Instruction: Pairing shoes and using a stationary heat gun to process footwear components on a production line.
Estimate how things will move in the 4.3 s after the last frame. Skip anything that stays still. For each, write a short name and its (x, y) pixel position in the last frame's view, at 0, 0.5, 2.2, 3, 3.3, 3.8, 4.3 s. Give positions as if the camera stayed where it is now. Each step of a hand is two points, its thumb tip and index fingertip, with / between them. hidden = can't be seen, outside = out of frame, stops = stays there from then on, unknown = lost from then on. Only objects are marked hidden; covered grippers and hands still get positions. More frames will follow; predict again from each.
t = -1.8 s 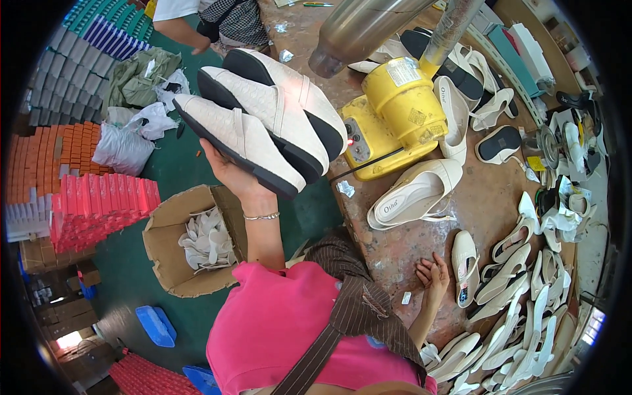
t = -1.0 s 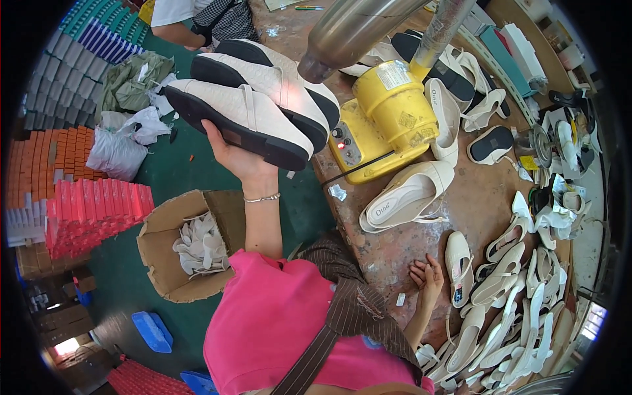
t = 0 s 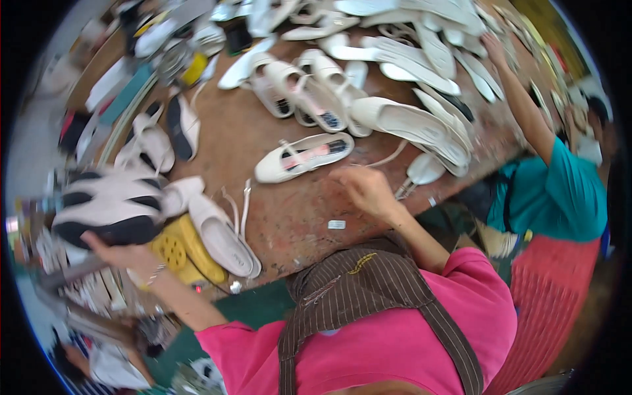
bunch of three cream shoes: (111, 207) (122, 202) stops
cream strapped mule: (407, 122) (398, 117) (299, 202) (284, 221) (255, 220) (243, 229) (243, 229)
cream strapped mule: (446, 143) (446, 143) (446, 143) (425, 132) (397, 133) (290, 220) (299, 221)
cream woven strapped mule: hidden hidden (447, 121) (447, 121) (414, 125) (311, 182) (318, 173)
left hand: (83, 233)/(87, 213) (205, 202)/(191, 188) (335, 232)/(290, 196) (287, 238)/(280, 201) (248, 224)/(239, 217) (340, 218)/(263, 201) (329, 217)/(256, 215)
right hand: (349, 180)/(340, 171) (423, 139)/(426, 101) (341, 228)/(330, 216) (442, 166)/(447, 141) (424, 171)/(429, 158) (345, 220)/(333, 204) (363, 198)/(350, 187)

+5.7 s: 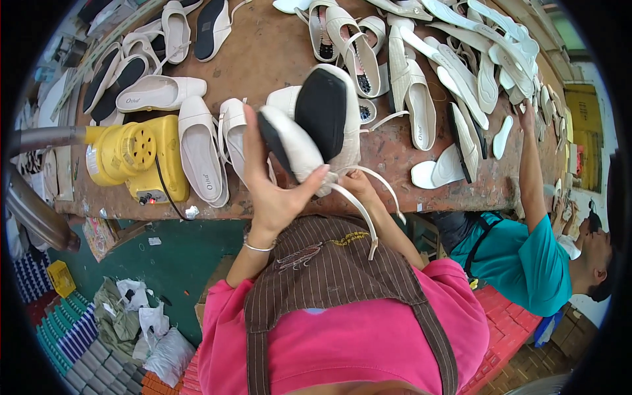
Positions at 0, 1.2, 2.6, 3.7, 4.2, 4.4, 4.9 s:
cream strapped mule: (291, 148) (211, 143) (208, 148) stops
cream woven strapped mule: (329, 118) (350, 115) (248, 153) (302, 128) (305, 116) (300, 115) (323, 124)
left hand: (321, 167)/(251, 110) (169, 131)/(160, 125) (197, 140)/(258, 109) (239, 133)/(266, 98) (315, 176)/(300, 128) (312, 151)/(309, 136) (312, 140)/(309, 147)
right hand: (336, 179)/(323, 161) (358, 168)/(318, 149) (326, 213)/(314, 183) (329, 169)/(315, 158) (339, 163)/(346, 131) (332, 162)/(344, 126) (337, 160)/(341, 156)

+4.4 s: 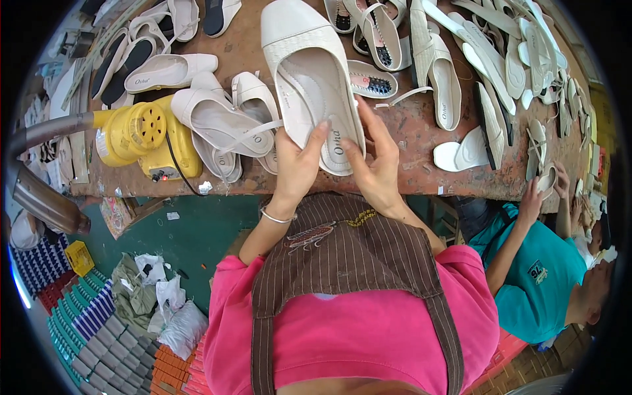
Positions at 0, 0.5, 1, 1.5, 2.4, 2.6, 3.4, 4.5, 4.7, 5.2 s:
cream woven strapped mule: (312, 87) (338, 96) (353, 159) (359, 162) (366, 161) (354, 153) hidden hidden hidden hidden
cream strapped mule: hidden hidden hidden hidden hidden hidden hidden (458, 66) (403, 57) (264, 131)
left hand: (327, 126)/(324, 109) (327, 113)/(325, 121) (342, 127)/(341, 116) (318, 139)/(316, 143) (314, 147)/(312, 141) (323, 183)/(330, 152) (259, 119)/(259, 94) (280, 130)/(288, 117) (304, 129)/(309, 114) (287, 148)/(274, 111)
right hand: (349, 137)/(361, 100) (353, 135)/(359, 132) (359, 192)/(359, 161) (342, 187)/(329, 154) (379, 190)/(374, 182) (387, 178)/(378, 172) outside (467, 105)/(469, 101) (451, 115)/(436, 99) (439, 111)/(451, 98)

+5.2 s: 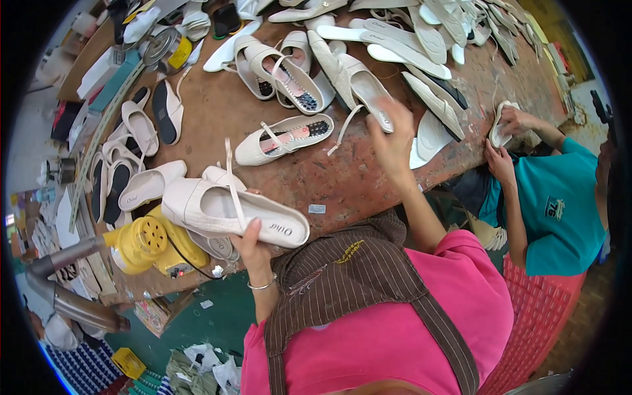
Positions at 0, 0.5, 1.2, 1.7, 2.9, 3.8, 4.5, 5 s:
cream strapped mule: (235, 212) (255, 202) (256, 194) hidden (252, 181) (238, 205) stops
cream woven strapped mule: (365, 91) (372, 98) (351, 129) (246, 184) (271, 150) (254, 176) (259, 181) (262, 176)
cream woven strapped mule: hidden hidden hidden hidden hidden (343, 113) (370, 108) (283, 145)
left hand: (256, 220)/(238, 193) (269, 218)/(259, 187) (278, 212)/(258, 191) (260, 223)/(249, 197) (237, 205)/(235, 174) (206, 216)/(228, 175) (206, 214)/(225, 184) (208, 222)/(228, 185)
right hand: (373, 124)/(377, 106) (395, 125)/(394, 122) (371, 140)/(366, 136) (299, 186)/(295, 181) (307, 175)/(296, 163) (289, 191)/(280, 191) (402, 125)/(400, 111) (325, 161)/(316, 142)

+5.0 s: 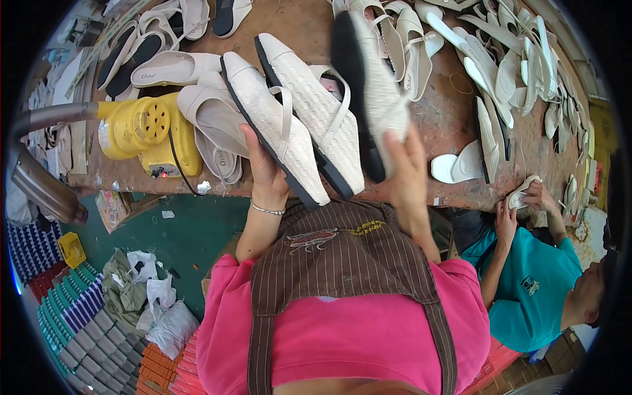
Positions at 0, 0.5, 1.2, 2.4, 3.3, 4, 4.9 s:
cream strapped mule: (212, 118) (212, 118) (212, 118) (212, 118) (212, 118) (212, 118) (255, 118)
cream strapped mule: (275, 128) (251, 141) (151, 241) (126, 245) hidden (84, 63) hidden
cream woven strapped mule: (312, 111) (276, 120) (149, 217) (118, 225) hidden (102, 38) hidden
cream woven strapped mule: (370, 94) (296, 93) (127, 216) (97, 225) hidden (120, 21) hidden
left hand: (233, 129)/(274, 102) (210, 147)/(247, 106) (135, 267)/(135, 235) (117, 272)/(112, 251) unknown
right hand: (394, 133)/(390, 110) (311, 177)/(330, 102) (311, 153)/(306, 148) (328, 128)/(325, 131) (326, 130)/(322, 133) (400, 100)/(397, 90) (457, 74)/(450, 77)

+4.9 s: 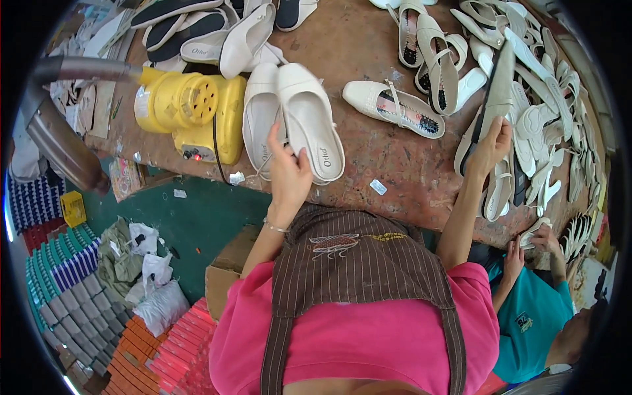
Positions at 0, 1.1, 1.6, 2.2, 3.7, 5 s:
cream strapped mule: hidden (311, 145) (314, 131) (307, 138) (164, 197) (128, 197)
cream strapped mule: (310, 121) (266, 125) (299, 168) (285, 169) (165, 221) (135, 223)
cream woven strapped mule: (497, 99) (317, 114) (344, 106) (328, 101) (163, 181) (127, 183)
left hand: (302, 153)/(277, 126) (254, 163)/(246, 150) (267, 172)/(296, 129) (249, 177)/(275, 137) (147, 237)/(146, 215) (122, 247)/(116, 224)
right hand: (500, 117)/(492, 118) (330, 172)/(339, 125) (369, 200)/(350, 160) (371, 189)/(353, 172) (340, 129)/(350, 147) (353, 122)/(357, 139)

